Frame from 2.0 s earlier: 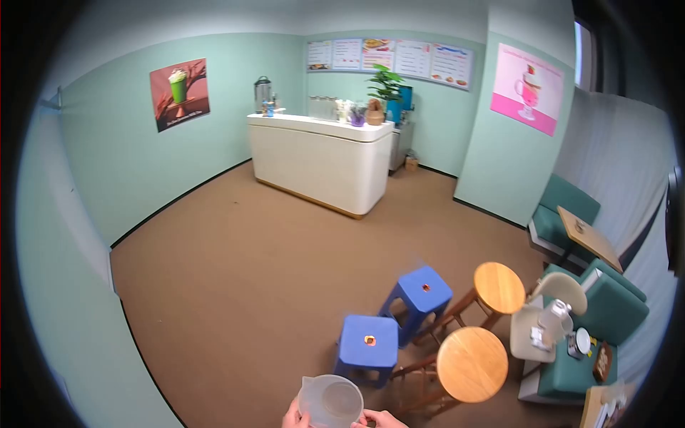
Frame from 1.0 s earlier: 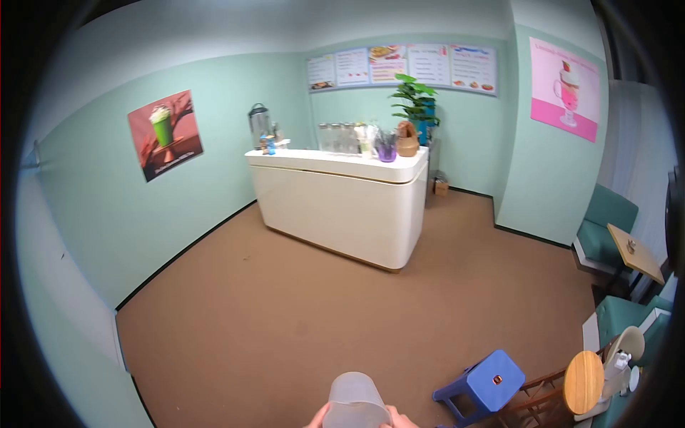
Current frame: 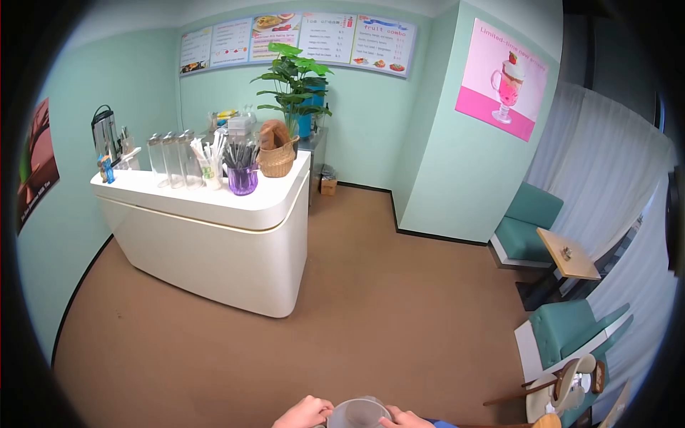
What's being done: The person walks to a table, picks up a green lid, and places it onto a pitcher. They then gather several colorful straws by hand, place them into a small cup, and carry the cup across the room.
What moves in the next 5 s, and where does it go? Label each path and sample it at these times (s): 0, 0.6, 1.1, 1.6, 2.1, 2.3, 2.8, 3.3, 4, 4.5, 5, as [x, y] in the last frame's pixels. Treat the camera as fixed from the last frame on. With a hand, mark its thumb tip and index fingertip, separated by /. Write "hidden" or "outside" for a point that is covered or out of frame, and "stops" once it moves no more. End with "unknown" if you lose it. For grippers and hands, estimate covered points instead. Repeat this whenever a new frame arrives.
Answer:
large translucent measuring jug: [359, 415] [395, 259] [384, 193] [371, 171] [369, 152] [364, 148] [336, 125] [312, 126] [267, 127] [237, 132] [207, 130]
left hand: [333, 412]/[335, 410] [375, 265]/[372, 265] [370, 208]/[369, 208] [360, 183]/[358, 183] [360, 159]/[358, 160] [353, 157]/[352, 156] [330, 137]/[327, 137] [309, 134]/[305, 134] [264, 134]/[261, 134] [235, 140]/[232, 141] [203, 136]/[201, 137]
right hand: [382, 421]/[385, 411] [404, 275]/[408, 274] [394, 208]/[395, 207] [382, 175]/[378, 178] [378, 154]/[374, 157] [371, 150]/[368, 153] [343, 135]/[340, 136] [318, 133]/[313, 135] [274, 136]/[272, 139] [243, 139]/[242, 143] [213, 134]/[212, 136]

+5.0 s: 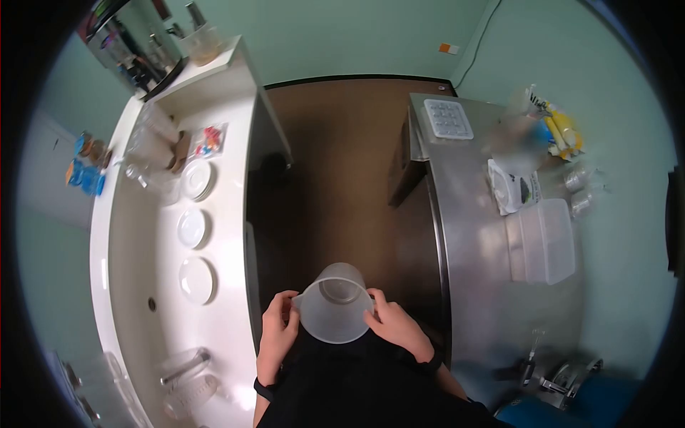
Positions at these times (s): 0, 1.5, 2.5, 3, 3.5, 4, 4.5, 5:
large translucent measuring jug: [336, 304] [283, 170] [273, 194] [268, 172] [268, 172] hidden hidden hidden
left hand: [295, 307]/[296, 295] [244, 197]/[233, 177] [239, 214]/[231, 200] [244, 208]/[235, 197] [246, 180]/[236, 168] [249, 236]/[248, 234] [333, 381]/[330, 378] outside
right hand: [366, 311]/[371, 294] [292, 182]/[296, 179] [279, 202]/[283, 200] [303, 193]/[305, 197] [288, 151]/[288, 155] [276, 158]/[278, 163] [242, 311]/[245, 311] outside

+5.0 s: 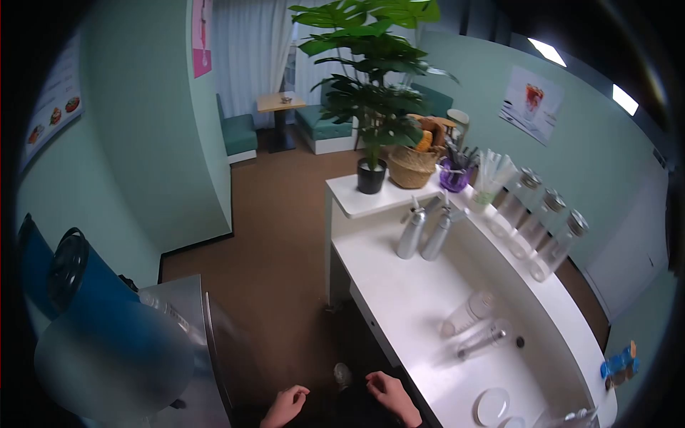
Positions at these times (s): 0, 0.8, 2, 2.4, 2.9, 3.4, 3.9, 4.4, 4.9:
left hand: [307, 395]/[309, 392] [259, 261]/[260, 263] [272, 153]/[273, 156] [294, 136]/[294, 139] [334, 127]/[334, 128] [390, 123]/[391, 125] [416, 130]/[417, 132] [452, 135]/[453, 137] [484, 140]/[483, 141]
right hand: [368, 385]/[369, 378] [304, 255]/[304, 251] [303, 150]/[306, 149] [320, 138]/[323, 138] [346, 138]/[350, 138] [401, 139]/[404, 139] [432, 138]/[435, 139] [464, 141]/[465, 142] [497, 150]/[498, 150]

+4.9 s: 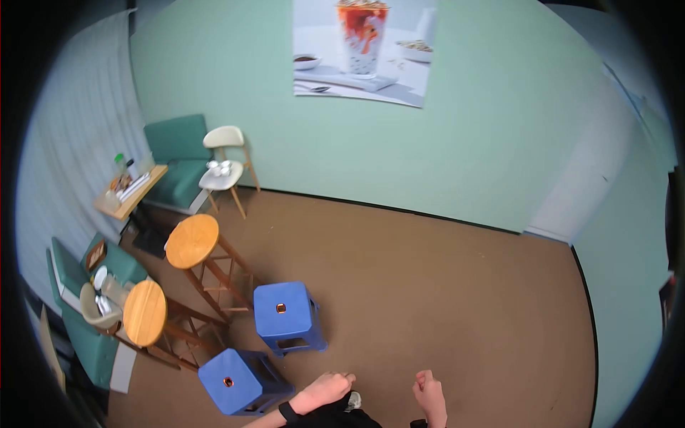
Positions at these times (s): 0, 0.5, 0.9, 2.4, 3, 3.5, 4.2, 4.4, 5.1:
left hand: [350, 384]/[348, 383] [325, 276]/[324, 274] [320, 221]/[320, 222] [211, 157]/[210, 159] [168, 113]/[168, 108] [134, 127]/[131, 125] [131, 174]/[131, 176] [133, 173]/[133, 175] [144, 160]/[144, 162]
right hand: [417, 383]/[420, 378] [388, 271]/[389, 267] [353, 215]/[353, 212] [233, 152]/[232, 152] [188, 150]/[188, 150] [161, 163]/[161, 164] [156, 164]/[157, 165] [157, 165]/[158, 165] [169, 154]/[169, 155]

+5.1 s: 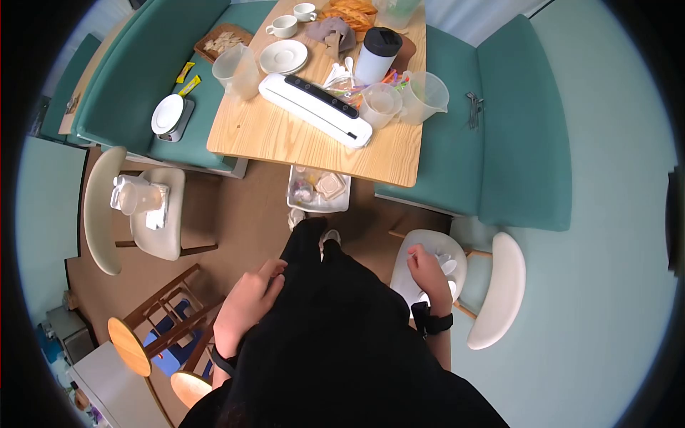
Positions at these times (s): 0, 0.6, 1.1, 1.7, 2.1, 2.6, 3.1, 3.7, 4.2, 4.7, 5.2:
translucent measuring jug: [424, 97] [424, 97] [424, 97] [424, 97] [424, 97] [424, 97] [435, 97] [417, 79] [328, 93] [269, 129] [267, 133]
clear plastic pitcher: [396, 12] [396, 12] [396, 12] [396, 12] [396, 12] [396, 12] [396, 12] [396, 12] [396, 12] [395, 5] [415, 7]
left hand: [282, 279]/[282, 267] [308, 273]/[309, 260] [248, 220]/[248, 216] [240, 213]/[240, 212] [248, 200]/[248, 198] [322, 154]/[322, 154] [363, 147]/[359, 146] [381, 98]/[374, 76] [289, 117]/[289, 121] [266, 173]/[279, 185] [275, 177]/[288, 187]
right hand: [411, 257]/[412, 252] [416, 261]/[417, 257] [409, 247]/[410, 244] [397, 227]/[400, 225] [407, 209]/[409, 207] [444, 109]/[444, 123] [452, 105]/[456, 119] [446, 85]/[458, 110] [412, 29]/[407, 44] outside outside

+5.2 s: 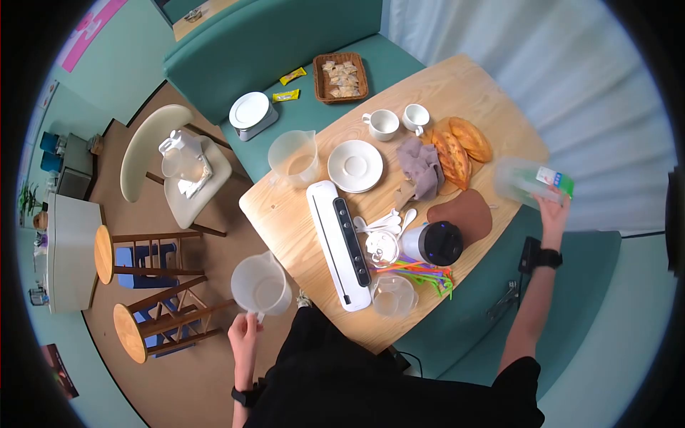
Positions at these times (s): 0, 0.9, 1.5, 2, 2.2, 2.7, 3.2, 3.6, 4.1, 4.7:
translucent measuring jug: [261, 285] [285, 219] [287, 232] stops
clear plastic pitcher: [528, 183] [385, 363] [382, 352] [383, 353] [384, 352] [379, 355] [384, 353] [384, 350] [384, 352] [393, 367]
green plastic lid: [563, 187] [387, 366] [386, 365] [386, 366] [386, 366] [404, 382] [386, 369] [386, 368] [387, 373] [383, 378]
left hand: [251, 313]/[257, 323] [265, 243]/[255, 235] [349, 374]/[373, 346] [344, 371]/[377, 352] [346, 369]/[374, 352] [349, 359]/[370, 349] [375, 372]/[384, 341] [384, 371]/[384, 339] [389, 367]/[385, 340] [377, 367]/[368, 335]
right hand: [566, 191]/[556, 184] [395, 402]/[391, 414] [393, 388]/[404, 383] [359, 382]/[416, 364] [361, 383]/[417, 364] [375, 403]/[438, 385] [368, 393]/[417, 376] [379, 392]/[408, 385] [369, 394]/[420, 375] [367, 415]/[423, 386]

